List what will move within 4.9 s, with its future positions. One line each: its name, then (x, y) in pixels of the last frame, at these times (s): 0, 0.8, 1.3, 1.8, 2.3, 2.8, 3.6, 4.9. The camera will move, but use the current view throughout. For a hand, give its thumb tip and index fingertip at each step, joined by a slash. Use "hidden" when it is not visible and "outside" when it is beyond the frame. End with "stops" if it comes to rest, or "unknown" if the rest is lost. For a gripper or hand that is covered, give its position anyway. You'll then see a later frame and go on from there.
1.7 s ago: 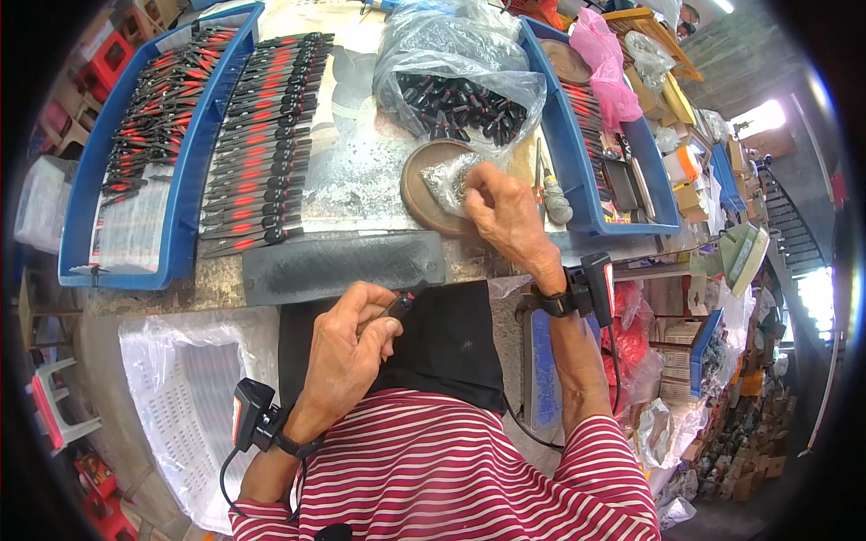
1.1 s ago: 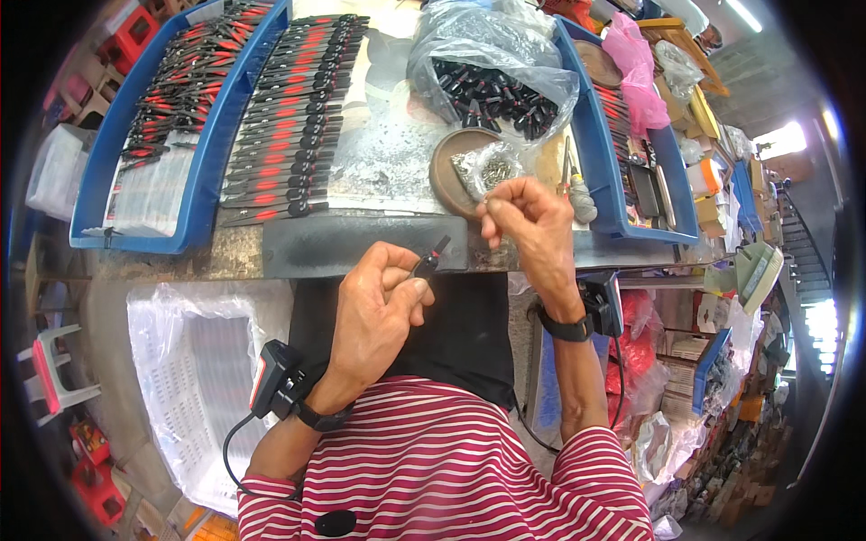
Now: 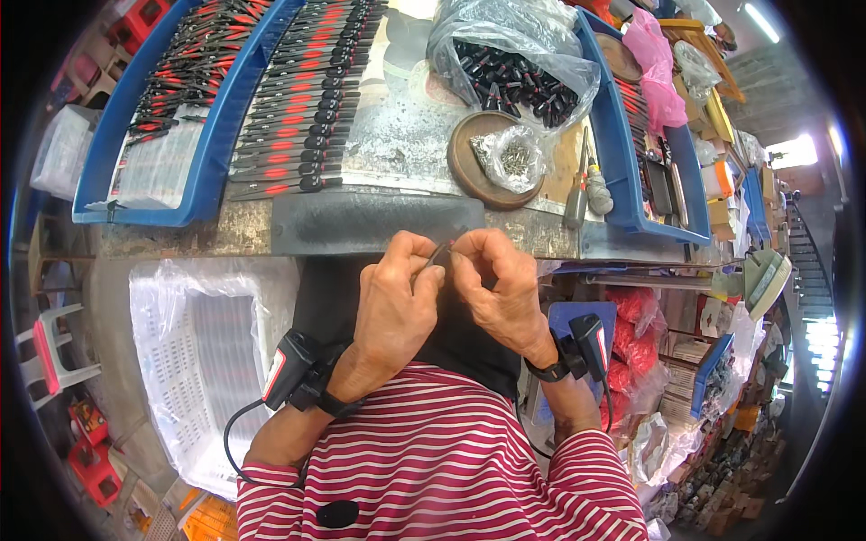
black and red drawing compass: (436, 257) (423, 323) (416, 334) (420, 351) (421, 360) (419, 343) (411, 331) hidden
small metal screw: hidden (435, 319) (427, 331) (426, 349) (427, 357) (427, 342) (418, 328) hidden
left hand: (435, 268)/(430, 255) (415, 330)/(423, 320) (407, 344)/(413, 324) (409, 357)/(411, 344) (410, 368)/(411, 357) (416, 354)/(412, 340) (406, 342)/(402, 328) (408, 348)/(406, 338)
right hand: (456, 254)/(461, 248) (433, 329)/(432, 307) (422, 343)/(425, 320) (423, 367)/(425, 336) (420, 378)/(427, 351) (420, 353)/(429, 335) (425, 329)/(420, 320) (427, 327)/(418, 331)

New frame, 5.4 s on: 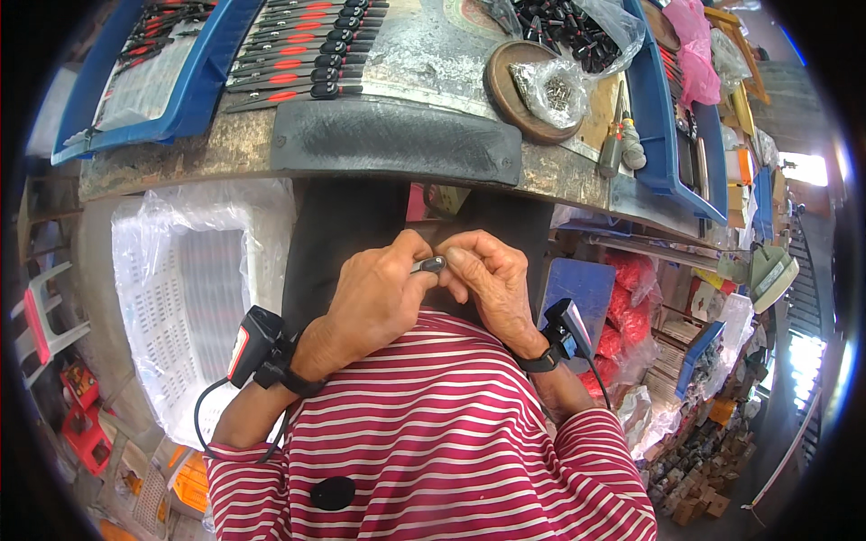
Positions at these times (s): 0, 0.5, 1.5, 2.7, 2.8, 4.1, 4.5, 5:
black and red drawing compass: (425, 266) (434, 253) (431, 218) (432, 222) (432, 222) (434, 240) (435, 243) (421, 270)
small metal nut: hidden hidden hidden (447, 217) (447, 218) (440, 238) (442, 241) hidden
left hand: (429, 277)/(420, 258) (428, 264)/(428, 253) (422, 233)/(421, 220) (432, 235)/(428, 222) (432, 236)/(428, 223) (439, 246)/(429, 243) (440, 243)/(431, 245) (440, 248)/(429, 256)
right hand: (453, 251)/(439, 252) (465, 234)/(449, 233) (549, 105)/(550, 107) (459, 218)/(465, 226) (460, 218)/(465, 225) (450, 227)/(435, 228) (460, 222)/(438, 230) (456, 231)/(437, 243)

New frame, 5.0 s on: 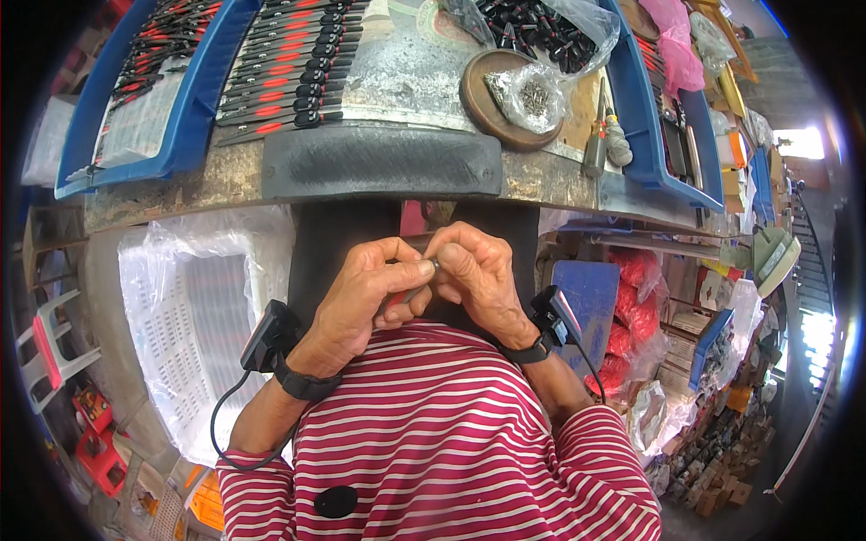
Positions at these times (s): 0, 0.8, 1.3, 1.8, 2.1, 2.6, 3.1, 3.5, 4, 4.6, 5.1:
black and red drawing compass: (411, 284) (407, 291) (408, 294) (429, 275) (427, 274) (426, 271) (424, 272) (419, 275) (402, 302) (404, 303) (414, 291)
right hand: (443, 244)/(427, 258) (444, 244)/(429, 260) (448, 250)/(433, 266) (447, 256)/(428, 263) (442, 267)/(426, 262) (437, 275)/(425, 260) (435, 275)/(422, 260) (437, 263)/(423, 266) (438, 258)/(430, 266) stops

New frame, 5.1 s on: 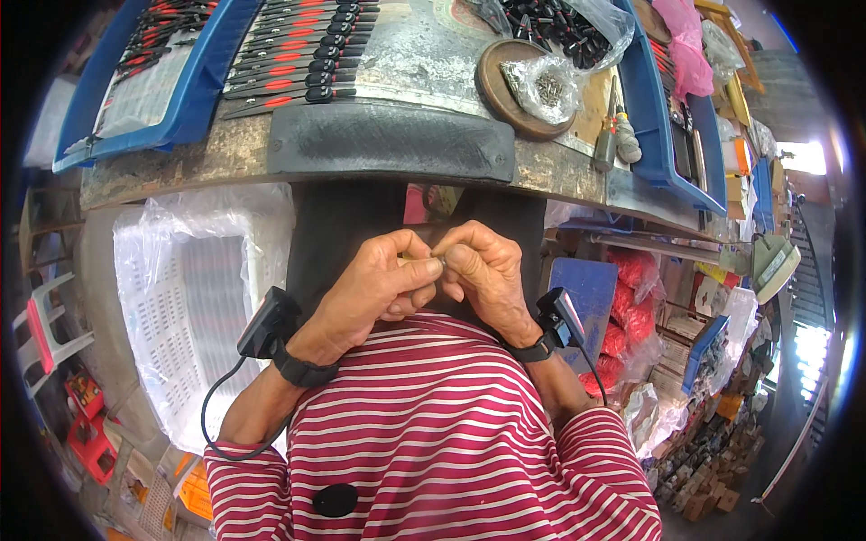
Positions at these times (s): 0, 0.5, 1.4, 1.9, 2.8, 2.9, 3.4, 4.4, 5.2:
black and red drawing compass: (420, 277) (429, 266) (423, 263) (426, 270) (435, 276) (428, 272) (410, 174) outside outside
left hand: (438, 265)/(430, 268) (426, 276)/(427, 266) (419, 272)/(419, 254) (419, 277)/(422, 253) (427, 276)/(440, 245) (425, 267)/(442, 240) (363, 192)/(376, 112) (248, 222)/(257, 174) (252, 228)/(265, 188)
right hand: (453, 247)/(438, 254) (452, 248)/(434, 251) (458, 239)/(427, 242) (431, 286)/(428, 250) (443, 290)/(438, 262) (446, 284)/(440, 258) (466, 179)/(465, 157) outside outside

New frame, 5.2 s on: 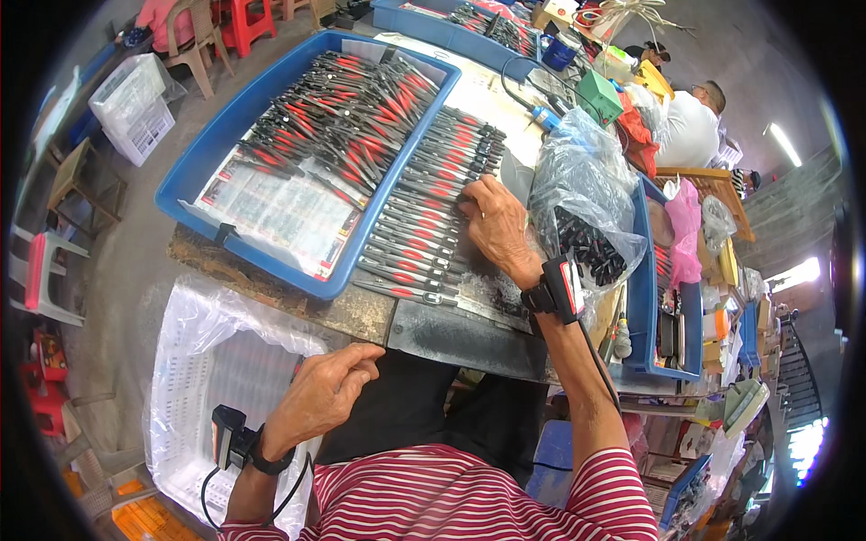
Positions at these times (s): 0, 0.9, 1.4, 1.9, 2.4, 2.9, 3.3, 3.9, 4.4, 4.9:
black and red drawing compass: (441, 193) (443, 198) (438, 196) (437, 195) (437, 197) (436, 195) (435, 195) (433, 194) (422, 199) (422, 199)
left hand: (364, 377)/(379, 350) (366, 362)/(384, 332) (362, 353)/(381, 323) (353, 344)/(373, 317) (355, 344)/(372, 316) (353, 344)/(370, 319) (352, 346)/(369, 319) (354, 351)/(368, 325) (354, 356)/(371, 331) (335, 329)/(355, 298)
right hand: (470, 204)/(471, 197) (487, 212)/(491, 209) (485, 209)/(482, 206) (487, 211)/(485, 208) (487, 213)/(483, 208) (483, 211)/(483, 208) (483, 210)/(482, 207) (459, 204)/(452, 201) (458, 209)/(440, 199) (454, 213)/(437, 197)

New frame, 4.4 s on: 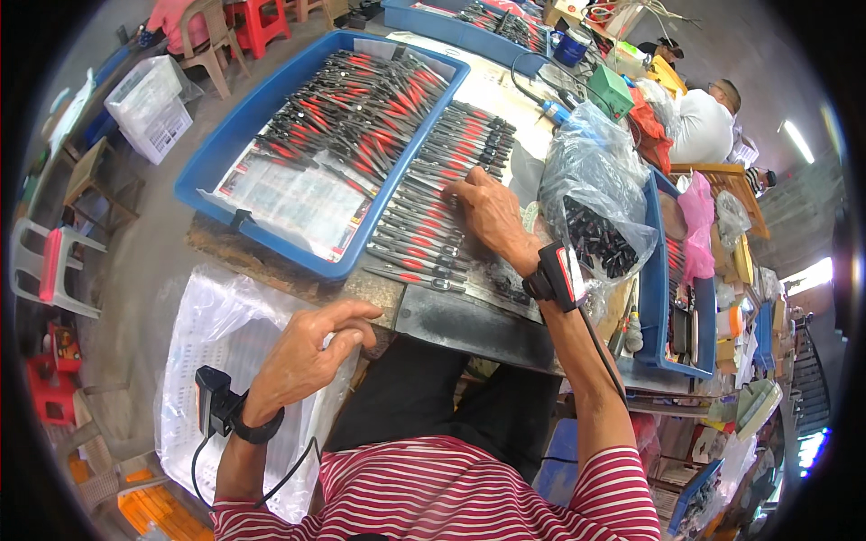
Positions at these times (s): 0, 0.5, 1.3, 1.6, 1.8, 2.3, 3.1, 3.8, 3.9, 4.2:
black and red compass body: hidden hidden hidden hidden hidden hidden hidden (423, 329) (424, 331) (458, 359)
left hand: (360, 337)/(378, 313) (342, 307)/(362, 278) (330, 173)/(338, 169) (346, 183)/(354, 169) (350, 189)/(361, 175) (333, 186)/(342, 174) (321, 159)/(319, 150) (424, 331)/(424, 313) (424, 336)/(428, 318) (459, 361)/(461, 354)
right hand: (469, 200)/(451, 190) (465, 204)/(447, 188) (479, 207)/(457, 190) (515, 262)/(501, 248) (537, 335)/(524, 315) (604, 363)/(594, 348) (655, 345)/(657, 344) (647, 350)/(651, 342) (647, 350)/(650, 340) (672, 340)/(676, 332)

